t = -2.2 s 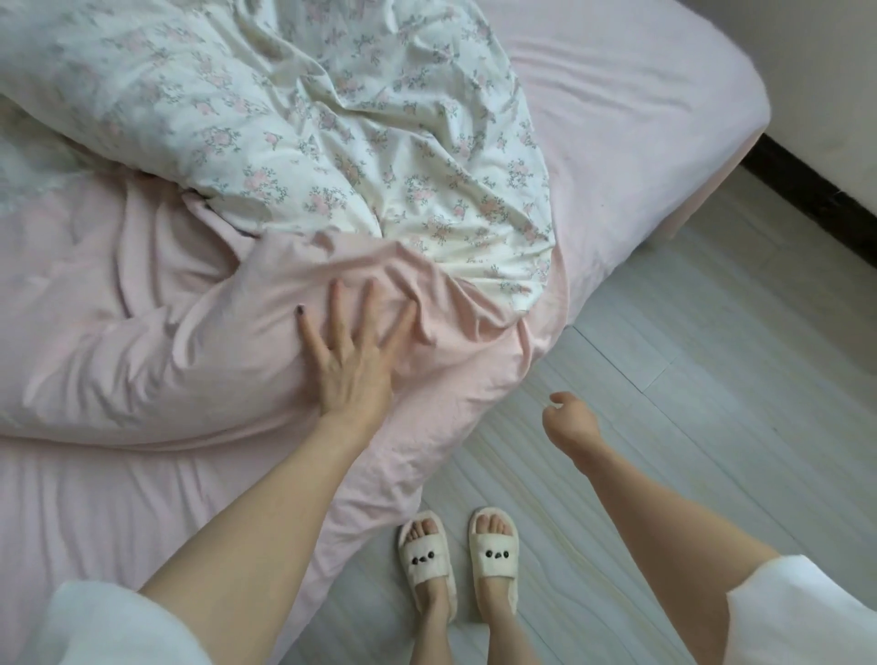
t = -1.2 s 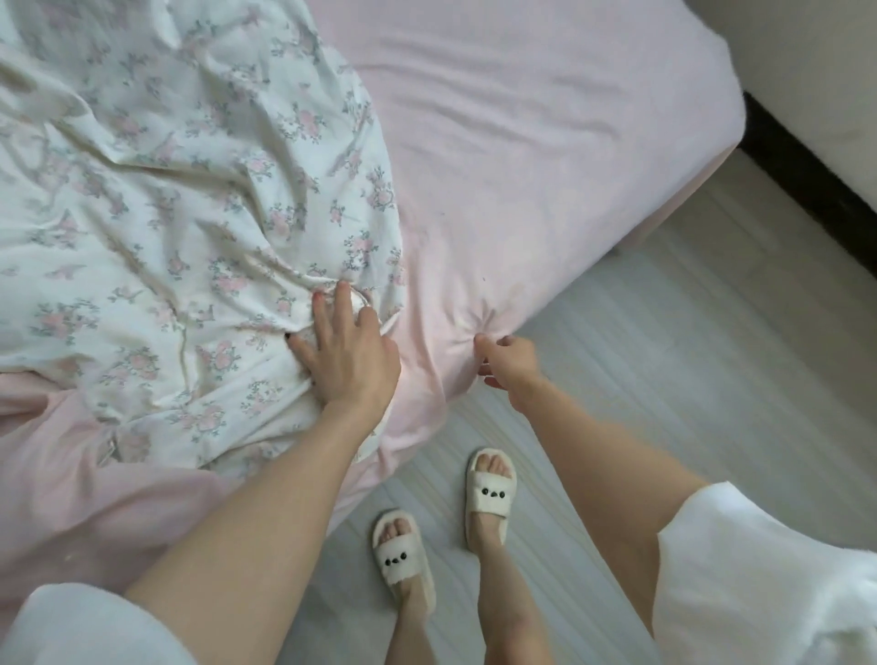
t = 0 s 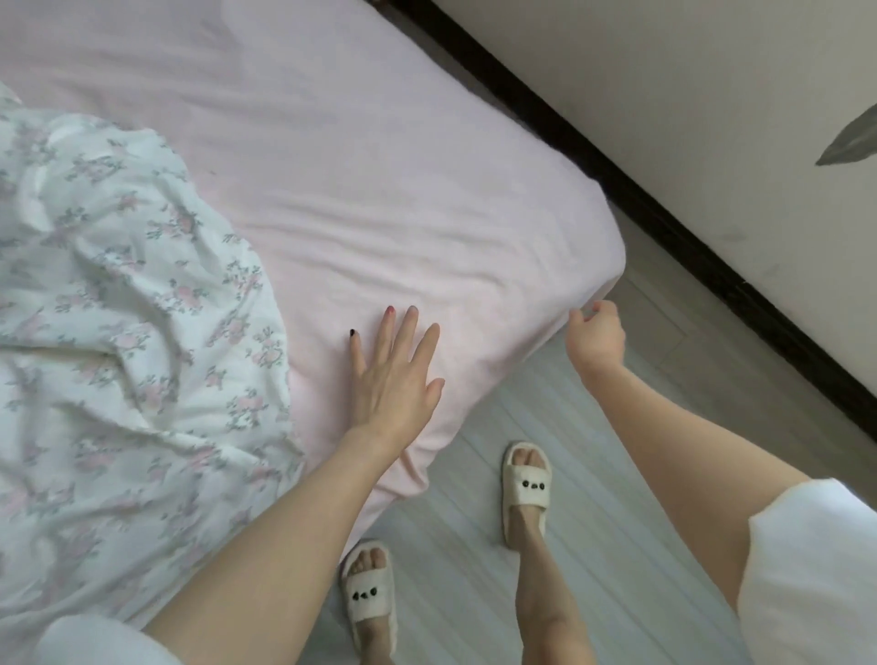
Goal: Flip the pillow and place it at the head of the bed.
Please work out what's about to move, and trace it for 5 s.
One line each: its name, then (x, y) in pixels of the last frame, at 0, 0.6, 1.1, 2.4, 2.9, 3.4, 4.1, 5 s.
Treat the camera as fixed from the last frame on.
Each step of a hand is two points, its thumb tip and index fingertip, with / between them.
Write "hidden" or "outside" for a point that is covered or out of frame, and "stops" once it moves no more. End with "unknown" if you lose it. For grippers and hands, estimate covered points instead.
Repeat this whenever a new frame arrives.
pink bed sheet: (384, 206) (380, 190) (367, 194) (238, 57) stops
left hand: (438, 372)/(430, 317) (527, 296)/(509, 248) (574, 265)/(558, 213) (391, 223)/(364, 171) unknown
right hand: (579, 308)/(593, 306) (609, 261)/(607, 266) (672, 239)/(672, 241) (538, 211)/(522, 199) unknown

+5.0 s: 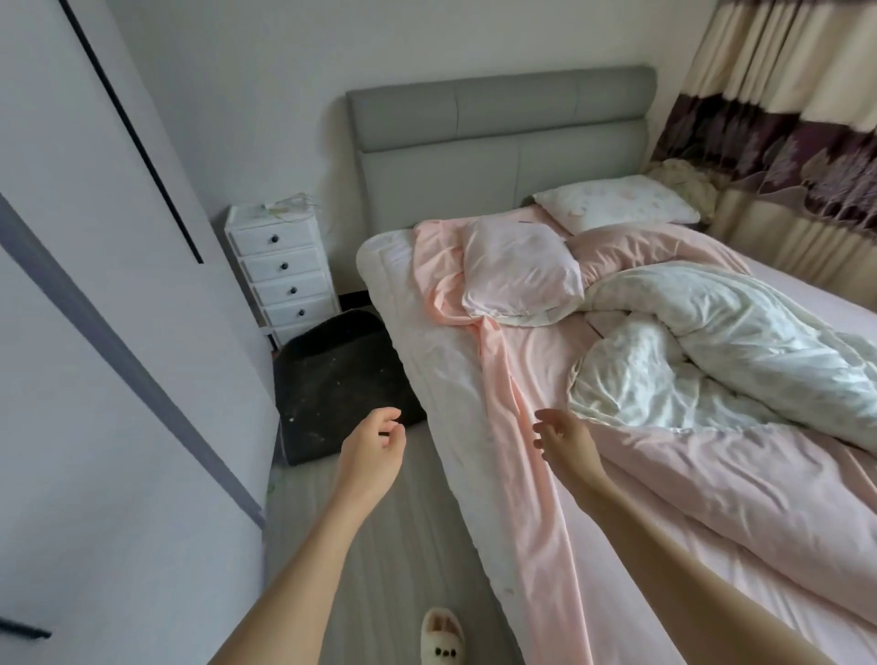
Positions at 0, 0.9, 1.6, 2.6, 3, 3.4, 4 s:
pink bed sheet: (562, 398) (562, 398) (566, 402) (473, 411) (463, 419) (486, 404) (486, 404)
left hand: (398, 421)/(400, 405) (420, 287)/(423, 286) (455, 330)/(461, 322) (380, 324)/(392, 331) (358, 339)/(379, 342) (391, 315)/(398, 319) (410, 272)/(413, 278)
right hand: (546, 428)/(530, 415) (477, 323)/(478, 323) (487, 355)/(501, 349) (377, 363)/(377, 368) (369, 375)/(371, 374) (384, 346)/(392, 353) (425, 292)/(426, 297)

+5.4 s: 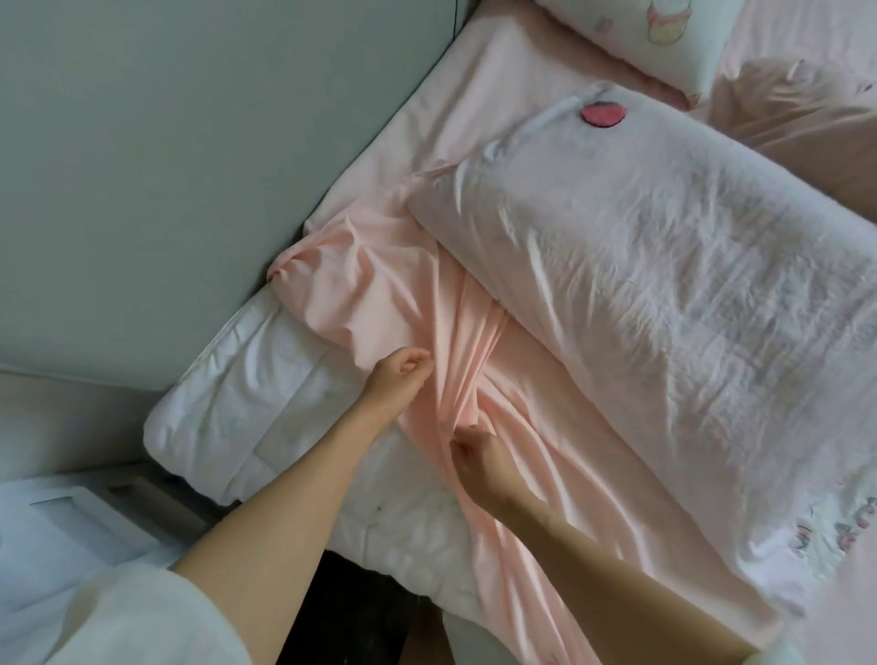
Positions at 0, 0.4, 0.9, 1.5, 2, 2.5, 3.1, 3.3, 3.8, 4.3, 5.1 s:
pink bed sheet: (575, 452) (572, 448) (479, 392) (383, 349) (337, 380) (331, 364) (322, 324) (315, 317) (332, 303) (329, 308) (329, 284)
left hand: (430, 360)/(434, 354) (425, 365)/(428, 349) (201, 512)/(207, 523) (287, 406)/(294, 404) (97, 460)/(98, 456) (131, 457)/(104, 448) (169, 412)/(159, 402) (137, 413)/(151, 414) (149, 434)/(146, 438) (216, 399)/(207, 384) (200, 381)/(216, 382)
right hand: (463, 449)/(468, 462) (450, 461)/(470, 489) (419, 434)/(407, 416) (384, 381)/(377, 362) (299, 402)/(286, 374) (268, 375)/(249, 357) (248, 370)/(229, 356) (246, 363)/(208, 352) (251, 363)/(239, 352) (243, 357)/(254, 342) (242, 356)/(236, 357)

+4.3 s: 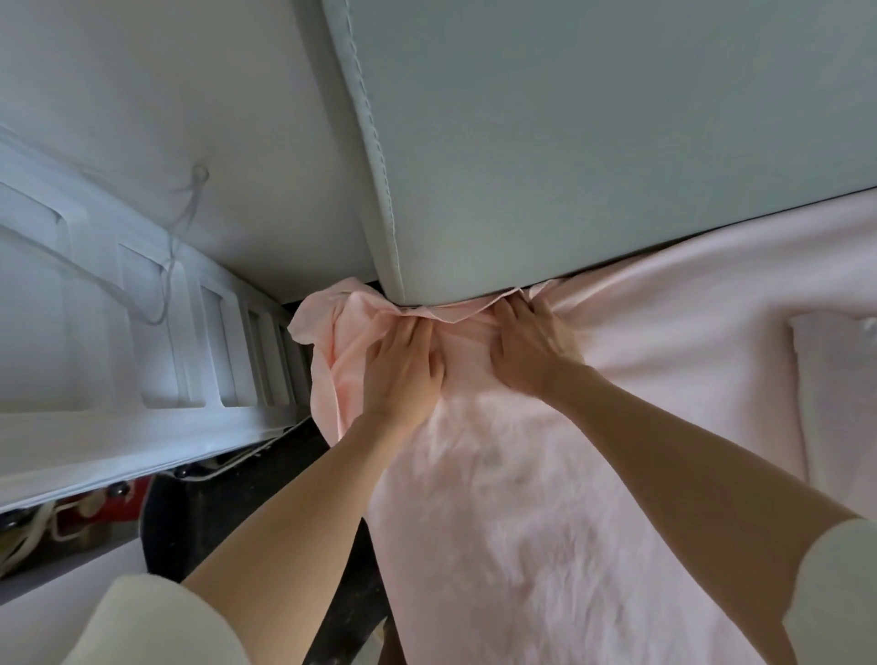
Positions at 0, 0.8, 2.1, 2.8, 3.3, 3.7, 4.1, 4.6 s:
pink bed sheet: (644, 370) (681, 363) (614, 447) (647, 398) (615, 406) (618, 434) (592, 439) outside
left hand: (431, 346)/(427, 319) (452, 331)/(453, 335) (403, 363)/(390, 341) (318, 319)/(293, 297) (400, 324)/(359, 311) (371, 379)/(341, 362) (494, 570)/(424, 511) outside
right hand: (498, 334)/(500, 315) (521, 348)/(499, 332) (484, 351)/(458, 333) (478, 379)/(468, 341) (429, 382)/(424, 335) (449, 430)/(439, 381) (586, 632)/(598, 572) outside

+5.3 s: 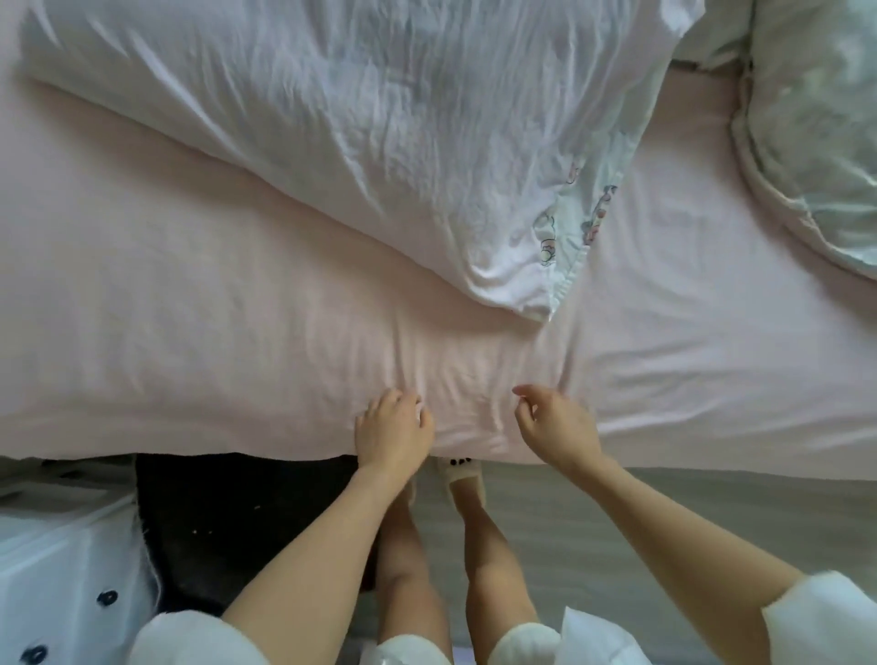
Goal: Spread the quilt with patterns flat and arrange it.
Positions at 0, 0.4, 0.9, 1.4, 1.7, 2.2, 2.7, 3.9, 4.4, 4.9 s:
cartoon-print pillow with pink back: (411, 117) (411, 117) (411, 117) (373, 71) (370, 63) outside (194, 263) (59, 207) outside (8, 25)
left hand: (421, 403)/(419, 395) (435, 227)/(428, 218) outside outside (378, 4)/outside outside outside outside outside (142, 73)/(109, 43)
right hand: (525, 396)/(514, 381) (551, 265)/(544, 237) outside outside outside outside (262, 179)/(258, 194) (243, 64)/(254, 122) outside/(174, 6) (325, 85)/(328, 83)

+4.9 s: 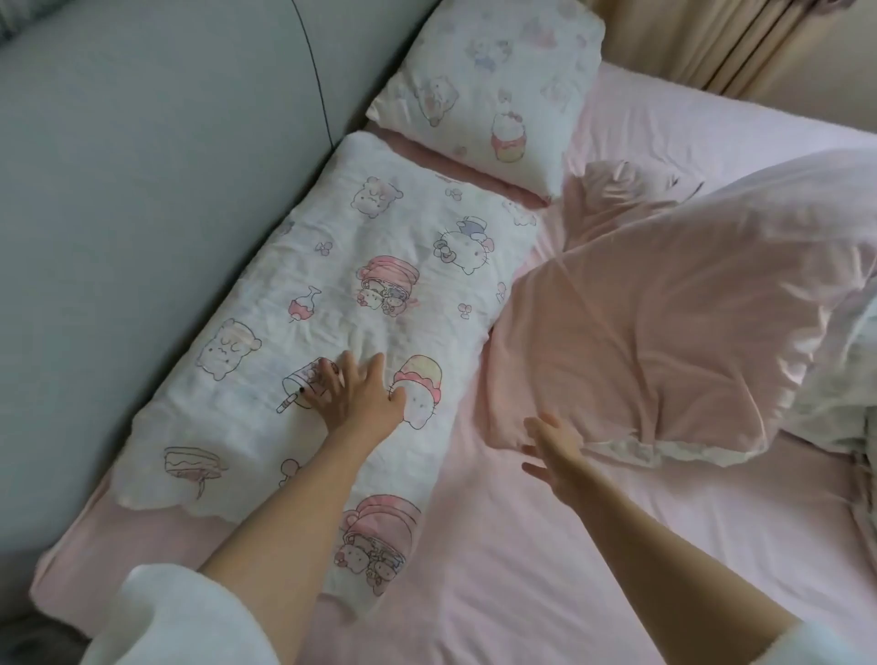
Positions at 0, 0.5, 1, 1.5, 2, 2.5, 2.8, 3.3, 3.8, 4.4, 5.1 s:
floral and pink quilt: (713, 315) (713, 315) outside outside outside outside outside (863, 274) (863, 274) outside outside
cartoon-print pillow with pink back: (336, 350) (303, 294) stops
left hand: (400, 386)/(381, 354) (562, 407)/(549, 365) (727, 446)/(684, 360) (789, 215)/(753, 196) (718, 204)/(715, 168) (728, 148)/(714, 140) outside (745, 192)/(754, 148) (646, 322)/(652, 282) (681, 313)/(661, 337) (767, 398)/(767, 407)
right hand: (527, 424)/(522, 411) (723, 410)/(757, 445) (759, 373)/(736, 373) outside (843, 342)/(785, 359) outside outside (823, 219)/(850, 194) (697, 351)/(747, 316) (793, 323)/(797, 335) outside

